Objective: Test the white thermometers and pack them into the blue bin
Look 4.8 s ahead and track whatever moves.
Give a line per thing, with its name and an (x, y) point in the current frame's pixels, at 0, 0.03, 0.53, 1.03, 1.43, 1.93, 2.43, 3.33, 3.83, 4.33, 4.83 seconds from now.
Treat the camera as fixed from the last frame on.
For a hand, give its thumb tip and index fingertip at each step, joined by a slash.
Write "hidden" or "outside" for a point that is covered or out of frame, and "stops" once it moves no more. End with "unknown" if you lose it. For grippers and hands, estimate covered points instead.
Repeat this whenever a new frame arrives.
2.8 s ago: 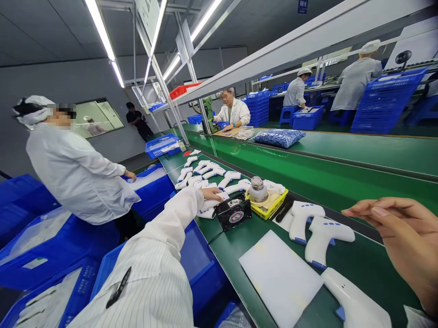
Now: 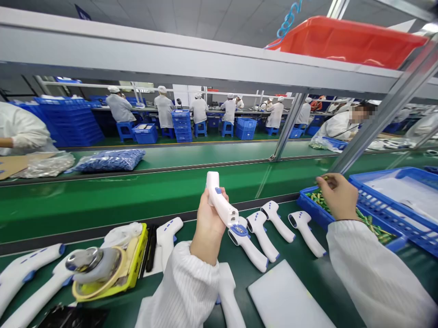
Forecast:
white and blue thermometer: (220, 201) (221, 202) (216, 199) (218, 199) (218, 199) (219, 200) (218, 190) (204, 223) (200, 224) stops
white and blue thermometer: (228, 293) (228, 293) (228, 293) (228, 293) (228, 293) (228, 293) (228, 293) (228, 293) (235, 312) (255, 256) (237, 218)
pair of green batteries: (323, 180) (319, 178) (238, 212) (239, 208) (237, 206) (235, 208) hidden hidden hidden hidden hidden
left hand: (210, 188)/(217, 186) (210, 189)/(217, 186) (203, 187)/(212, 185) (202, 188)/(210, 186) (204, 189)/(211, 186) (207, 189)/(216, 188) (200, 186)/(210, 181) (213, 226)/(205, 217) (212, 296)/(218, 268) (235, 230)/(228, 201) (216, 180)/(222, 174)
right hand: (317, 180)/(318, 180) (310, 177)/(312, 177) (242, 213)/(245, 212) (247, 202)/(240, 198) (242, 207)/(233, 201) (243, 209)/(241, 201) (243, 195)/(232, 186) unknown

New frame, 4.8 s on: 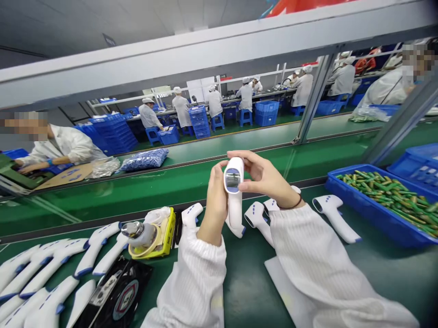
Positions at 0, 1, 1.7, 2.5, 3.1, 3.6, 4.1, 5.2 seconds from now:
white and blue thermometer: (221, 212) (221, 212) (221, 212) (221, 212) (221, 212) (221, 212) (238, 217) (240, 183)
white and blue thermometer: (235, 191) (242, 164) (237, 164) (215, 173) (194, 176) (190, 173) (193, 174) (229, 211)
left hand: (220, 164)/(229, 160) (258, 178)/(249, 153) (254, 176)/(242, 153) (216, 163)/(211, 152) (186, 171)/(193, 167) (179, 166)/(175, 163) (184, 165)/(180, 161) (232, 188)/(229, 187)
right hand: (235, 187)/(228, 156) (254, 156)/(249, 153) (251, 161)/(249, 152) (223, 174)/(226, 149) (212, 187)/(203, 188) (212, 187)/(213, 183) (218, 189)/(219, 183) (236, 167)/(238, 159)

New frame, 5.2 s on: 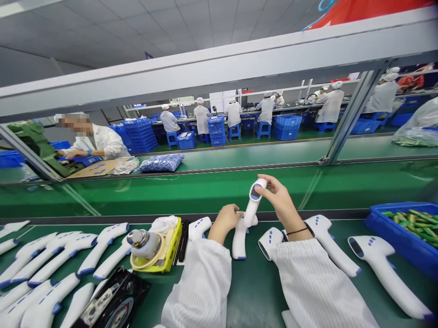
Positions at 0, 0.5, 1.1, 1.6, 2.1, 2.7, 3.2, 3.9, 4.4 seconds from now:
white and blue thermometer: (254, 201) (259, 195) (265, 199) (263, 198) (258, 195) (223, 193) (208, 193) (215, 189) (219, 190)
white and blue thermometer: (240, 236) (230, 248) (230, 248) (230, 248) (230, 248) (230, 248) (230, 248) (240, 234) (263, 214)
left hand: (247, 209)/(243, 207) (276, 202)/(264, 175) (281, 208)/(270, 176) (279, 205)/(265, 178) (274, 199)/(259, 177) (216, 180)/(221, 176) (200, 183)/(207, 179) (202, 179)/(199, 173) (207, 178)/(203, 173)
right hand: (255, 186)/(258, 177) (270, 177)/(260, 171) (274, 181)/(269, 174) (272, 186)/(268, 174) (267, 190)/(264, 174) (227, 211)/(221, 198) (230, 204)/(222, 203) (248, 226)/(248, 217) (266, 195)/(262, 180)

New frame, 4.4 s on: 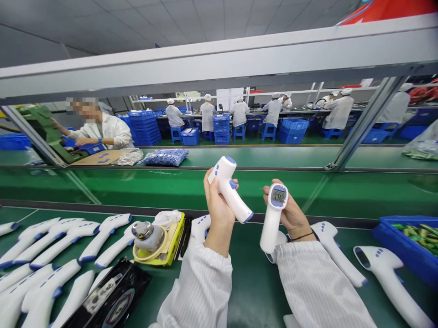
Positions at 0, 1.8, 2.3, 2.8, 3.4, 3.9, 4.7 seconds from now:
white and blue thermometer: (200, 228) (227, 221) (260, 227) (258, 222) (265, 225) (264, 222) (248, 252)
white and blue thermometer: (229, 189) (202, 201) stops
white and blue thermometer: (273, 217) (209, 201) stops
white and blue thermometer: (277, 247) (277, 247) (277, 247) (277, 247) (277, 247) (277, 247) (284, 277)
pair of green batteries: hidden hidden (356, 199) (308, 243) (312, 249) hidden hidden
left hand: (217, 176)/(212, 170) (229, 202)/(225, 190) (247, 187)/(244, 192) (244, 186)/(241, 195) (253, 191)/(252, 198) (247, 192)/(244, 195) (252, 230)/(244, 226)

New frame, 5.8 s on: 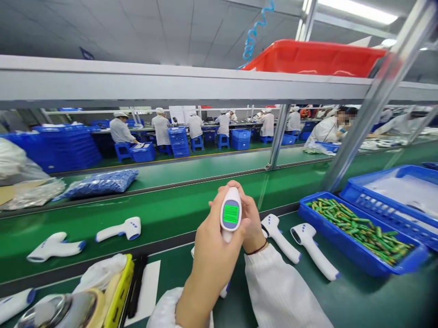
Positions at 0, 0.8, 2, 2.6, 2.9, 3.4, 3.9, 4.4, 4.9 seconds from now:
white and blue thermometer: (223, 290) (223, 290) (223, 290) (223, 290) (224, 244) (224, 201) (230, 201) (222, 200) (235, 206)
white and blue thermometer: (231, 214) (228, 214) (166, 213) (164, 211) (166, 208) (192, 212) (204, 218) (184, 219) (184, 219)
left hand: (245, 217)/(229, 187) (246, 217)/(229, 186) (164, 197)/(174, 192) (146, 201)/(146, 193) (149, 199)/(146, 191) (190, 194)/(187, 187) (212, 207)/(203, 198) (229, 205)/(218, 184) (248, 214)/(239, 185)
right hand: (237, 191)/(230, 186) (236, 198)/(231, 187) (181, 244)/(167, 235) (194, 212)/(191, 212) unknown

